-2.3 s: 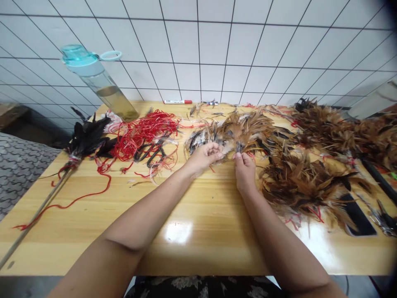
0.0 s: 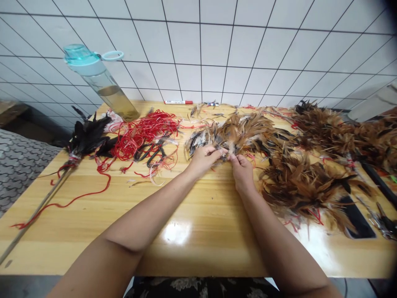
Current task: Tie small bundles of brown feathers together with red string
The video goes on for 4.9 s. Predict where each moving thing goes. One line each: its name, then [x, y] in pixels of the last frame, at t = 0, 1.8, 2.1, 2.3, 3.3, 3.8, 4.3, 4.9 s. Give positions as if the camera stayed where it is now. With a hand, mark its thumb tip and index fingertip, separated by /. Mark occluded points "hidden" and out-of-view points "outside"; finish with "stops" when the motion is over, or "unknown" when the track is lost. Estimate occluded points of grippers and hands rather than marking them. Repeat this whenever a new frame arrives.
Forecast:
left hand: [225, 150]/[224, 156] [213, 164]/[215, 168] [220, 155]/[221, 153] [224, 154]/[222, 154] [224, 153]/[222, 153] [218, 158]/[221, 158] [218, 150]/[217, 152] [224, 153]/[222, 152]

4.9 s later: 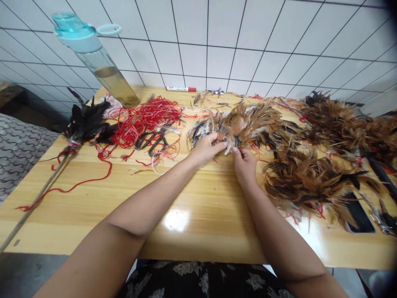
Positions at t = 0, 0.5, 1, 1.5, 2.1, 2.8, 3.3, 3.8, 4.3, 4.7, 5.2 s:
small bundle of brown feathers: [236, 128] [237, 128] [235, 127] [236, 127] [237, 128] [234, 128] [235, 129] [234, 130] [231, 135] [235, 137] [231, 134]
left hand: [229, 144]/[226, 144] [223, 140]/[219, 142] [228, 143]/[224, 141] [229, 144]/[227, 138] [227, 146]/[229, 142] [228, 145]/[226, 140] [228, 148]/[230, 140] [234, 149]/[229, 151] [229, 153]/[225, 157] [230, 154]/[224, 158] [231, 148]/[221, 152]
right hand: [233, 147]/[233, 156] [233, 147]/[232, 155] [231, 147]/[230, 154] [233, 146]/[236, 154] [229, 148]/[233, 155] [230, 148]/[232, 155] [228, 150]/[231, 157] [231, 150]/[230, 156] [229, 156]/[226, 161] [231, 157]/[228, 159] [228, 153]/[225, 159]

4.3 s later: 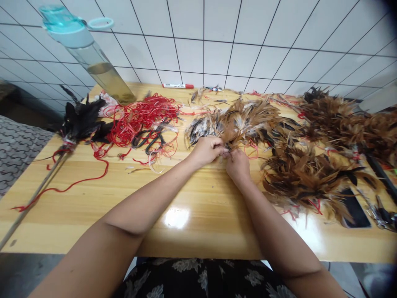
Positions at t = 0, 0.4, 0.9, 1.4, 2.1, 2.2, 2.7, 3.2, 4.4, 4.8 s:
small bundle of brown feathers: [230, 132] [233, 134] [229, 131] [230, 131] [241, 126] [243, 125] [237, 124] [233, 128] [232, 127] [226, 128]
left hand: [227, 150]/[223, 154] [228, 151]/[222, 156] [229, 145]/[219, 149] [230, 146]/[217, 151] [227, 159]/[220, 157] [224, 159]/[221, 158] [225, 141]/[224, 138] [229, 142]/[225, 140] [233, 145]/[229, 145] [232, 150]/[227, 152]
right hand: [227, 154]/[224, 158] [230, 155]/[227, 156] [226, 151]/[223, 156] [228, 150]/[229, 158] [239, 145]/[239, 153] [239, 145]/[238, 153] [236, 146]/[235, 153] [232, 147]/[230, 154] [232, 147]/[233, 155] [228, 151]/[229, 159]

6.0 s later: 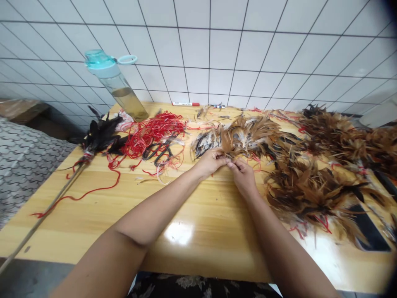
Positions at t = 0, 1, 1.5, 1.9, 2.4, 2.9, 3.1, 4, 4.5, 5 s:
small bundle of brown feathers: [228, 144] [253, 137] [268, 136] [320, 137] [306, 138] [262, 138] [267, 138] [236, 142] [234, 139] [234, 140]
left hand: [235, 162]/[232, 158] [224, 156]/[228, 153] [227, 162]/[231, 163] [240, 172]/[245, 167] [246, 164]/[247, 167] [243, 165]/[243, 163] [237, 176]/[245, 178] [157, 123]/[162, 124] [150, 138]/[154, 139] [152, 141]/[154, 144]
right hand: [229, 162]/[229, 168] [245, 155]/[246, 159] [253, 155]/[254, 160] [289, 151]/[290, 159] [283, 151]/[284, 158] [260, 159]/[256, 162] [258, 160]/[257, 163] [234, 161]/[237, 167] stops

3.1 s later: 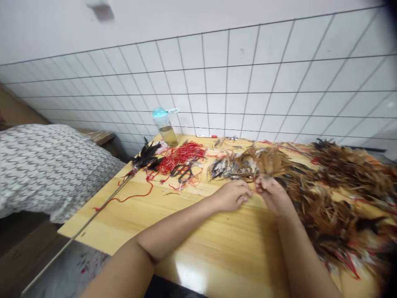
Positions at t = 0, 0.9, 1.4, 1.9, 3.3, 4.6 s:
small bundle of brown feathers: [269, 165] [245, 167] [243, 165] [242, 166] [240, 167] [239, 168]
left hand: [245, 196]/[252, 199] [184, 150]/[187, 151] [178, 160]/[180, 161] [179, 162]/[180, 165] [189, 156]/[191, 157] [177, 168]/[177, 169]
right hand: [262, 183]/[263, 186] [243, 183]/[246, 191] [244, 183]/[247, 189] [242, 182]/[246, 188] [241, 182]/[244, 187] [240, 182]/[242, 187]

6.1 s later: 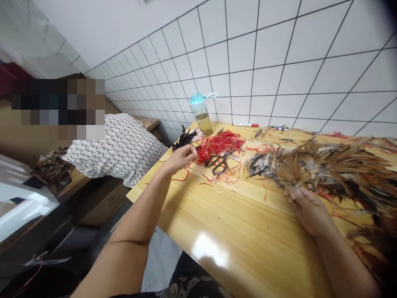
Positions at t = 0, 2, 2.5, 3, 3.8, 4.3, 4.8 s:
small bundle of brown feathers: hidden [291, 173] [291, 173] [290, 174] [299, 170] [296, 173] [298, 176]
thin pale red string: hidden [216, 179] [217, 180] [205, 176] [284, 187] [283, 187] [287, 196]
left hand: [198, 155]/[196, 157] [208, 177]/[208, 179] [212, 181]/[209, 181] [201, 165]/[199, 166] [281, 185]/[280, 188] [272, 187]/[273, 190] [287, 196]/[282, 200]

